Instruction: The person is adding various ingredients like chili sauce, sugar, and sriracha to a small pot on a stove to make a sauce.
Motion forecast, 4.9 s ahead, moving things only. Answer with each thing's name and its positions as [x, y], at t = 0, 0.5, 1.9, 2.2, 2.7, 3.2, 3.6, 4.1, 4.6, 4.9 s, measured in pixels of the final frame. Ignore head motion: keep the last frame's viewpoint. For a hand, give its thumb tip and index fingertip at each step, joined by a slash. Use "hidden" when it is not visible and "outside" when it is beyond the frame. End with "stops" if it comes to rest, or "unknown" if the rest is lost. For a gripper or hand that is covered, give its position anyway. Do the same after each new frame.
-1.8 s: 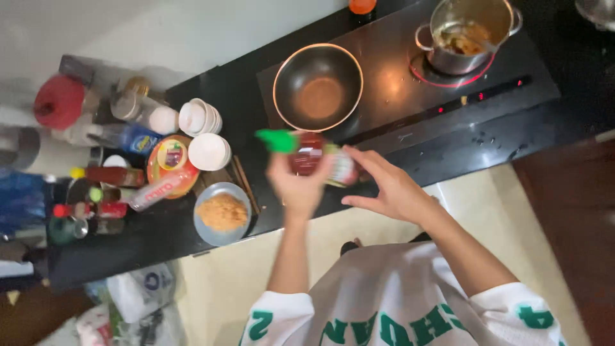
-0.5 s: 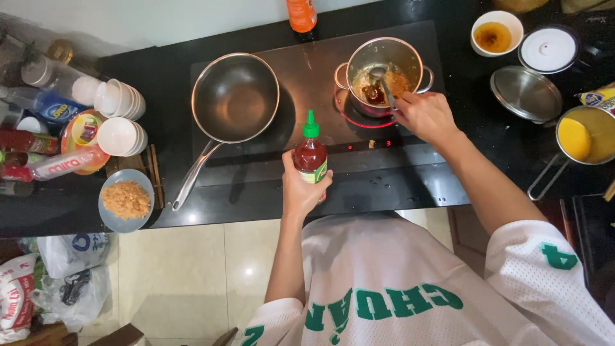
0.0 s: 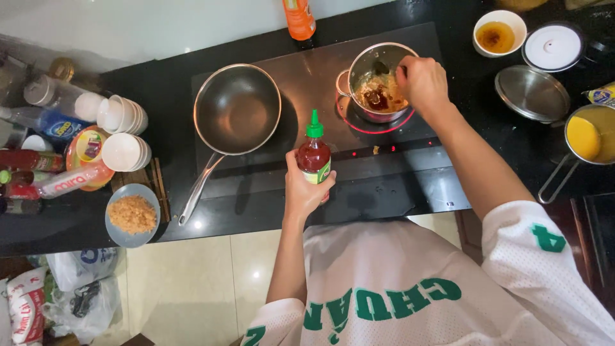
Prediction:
sriracha bottle with green cap: [313, 157] [338, 90] [349, 104] [364, 123] [376, 111] [381, 107] [379, 99] [384, 103] [330, 69] [324, 66]
metal spoon: [389, 71] [413, 80] [418, 86] [373, 71] [390, 81] [393, 70] [393, 70] [390, 66] [421, 79] [416, 85]
left hand: [334, 172]/[308, 151] [335, 118]/[326, 83] [367, 123]/[360, 96] [379, 146]/[378, 116] [381, 141]/[385, 114] [386, 136]/[391, 111] [383, 133]/[387, 105] [385, 133]/[392, 94] [318, 96]/[321, 60] [305, 91]/[314, 55]
right hand: [398, 70]/[402, 70] [456, 79]/[448, 83] [415, 113]/[421, 106] [389, 137]/[395, 135] [396, 138]/[396, 131] [402, 174]/[408, 148] [410, 169]/[419, 140] [401, 119]/[400, 104] [447, 97]/[434, 92] [442, 98]/[428, 96]

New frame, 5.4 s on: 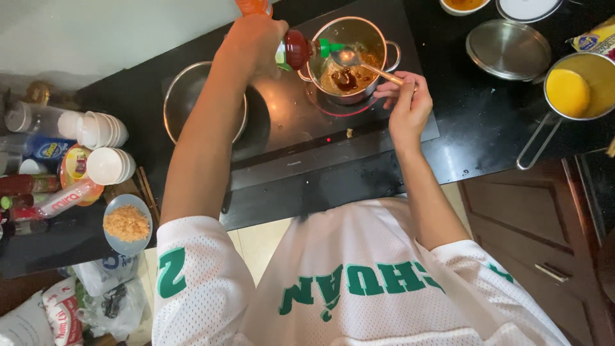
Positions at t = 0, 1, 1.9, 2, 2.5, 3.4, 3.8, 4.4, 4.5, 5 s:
left hand: [267, 71]/[274, 39] [267, 59]/[274, 42] [262, 58]/[267, 45] [261, 61]/[266, 46] [261, 59]/[269, 45] [268, 68]/[270, 42] [261, 63]/[268, 47] [271, 77]/[276, 38] [269, 77]/[275, 36] [269, 84]/[270, 47]
right hand: [410, 75]/[396, 75] [410, 76]/[396, 75] [410, 78]/[396, 77] [410, 78]/[396, 77] [409, 78]/[396, 77] [411, 80]/[397, 79] [411, 80]/[398, 79] [385, 86]/[386, 79] [379, 89]/[381, 81] [381, 93]/[380, 82]

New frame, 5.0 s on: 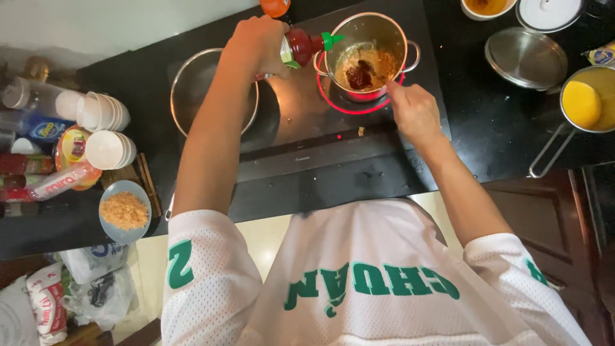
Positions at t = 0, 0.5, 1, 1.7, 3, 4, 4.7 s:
sriracha bottle with green cap: [293, 49] [298, 50] [309, 47] [314, 45] [314, 48] [278, 91] [257, 168]
metal spoon: [379, 77] [389, 71] [392, 68] [393, 69] [391, 68] [387, 56] [393, 65]
left hand: [278, 80]/[281, 42] [280, 76]/[283, 44] [289, 66]/[291, 38] [292, 65]/[293, 40] [289, 64]/[294, 41] [298, 114]/[284, 83] [284, 171]/[261, 155]
right hand: [390, 94]/[390, 84] [408, 76]/[407, 73] [432, 77]/[419, 77] [431, 77]/[418, 78] [430, 77]/[417, 78] [402, 79]/[405, 74] [405, 70]/[406, 69]

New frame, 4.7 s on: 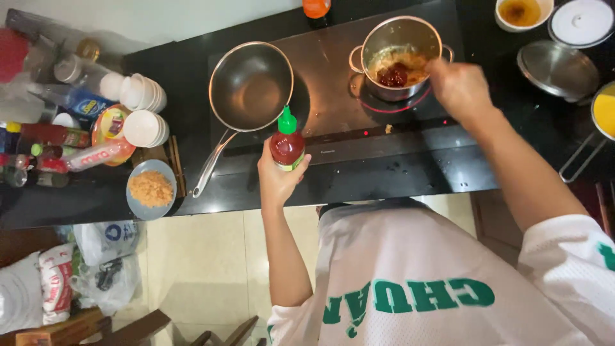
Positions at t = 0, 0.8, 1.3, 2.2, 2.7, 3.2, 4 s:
sriracha bottle with green cap: [286, 146] [242, 193] [105, 174] [131, 132] [147, 132] stops
metal spoon: [423, 63] [421, 65] [416, 55] [349, 69] [349, 82] [389, 94] [388, 75]
left hand: [309, 156]/[288, 138] [263, 193]/[233, 182] [130, 168]/[87, 165] [145, 139]/[122, 135] [224, 150]/[228, 141] [382, 118]/[388, 120] [392, 98]/[395, 98]
right hand: [434, 70]/[436, 69] [436, 52]/[446, 64] [449, 62]/[440, 67] [360, 97]/[362, 88] [347, 108]/[345, 102] [399, 139]/[397, 140] outside

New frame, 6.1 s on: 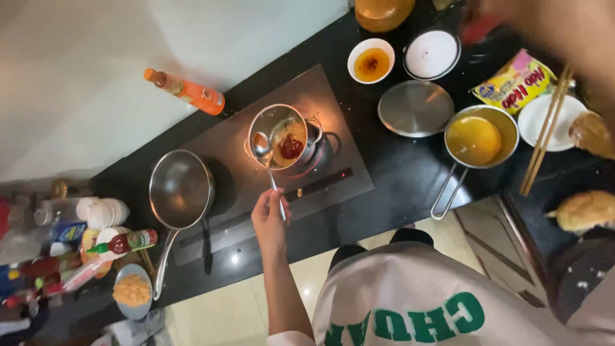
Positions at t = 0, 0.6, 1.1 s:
metal spoon: [271, 176] [252, 178] [255, 179]
left hand: [274, 190]/[283, 189] [250, 195]/[258, 197] [252, 197]/[260, 198]

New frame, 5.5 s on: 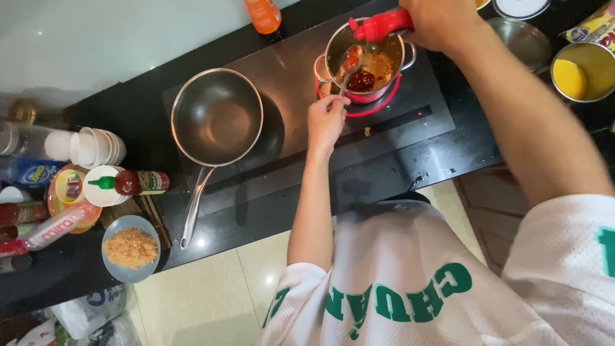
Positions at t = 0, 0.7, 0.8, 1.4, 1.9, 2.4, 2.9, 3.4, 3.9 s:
metal spoon: [347, 77] [343, 78] [341, 79] [352, 74] [359, 68] [377, 51] [390, 59] [384, 55] [357, 58]
red squeeze bottle with flip cap: [386, 24] [462, 85] [463, 82] [506, 64] outside outside hidden hidden hidden
left hand: [339, 97]/[349, 103] [340, 97]/[341, 79] [338, 98]/[337, 96] [346, 98]/[341, 97] [356, 87]/[350, 91] [377, 71]/[370, 79] [392, 73]/[383, 83] [387, 70]/[378, 78] [358, 74]/[349, 79]
right hand: [406, 37]/[412, 15] [445, 98]/[464, 78] [446, 95]/[464, 77] [487, 58]/[552, 20] outside outside outside outside [598, 1]/outside

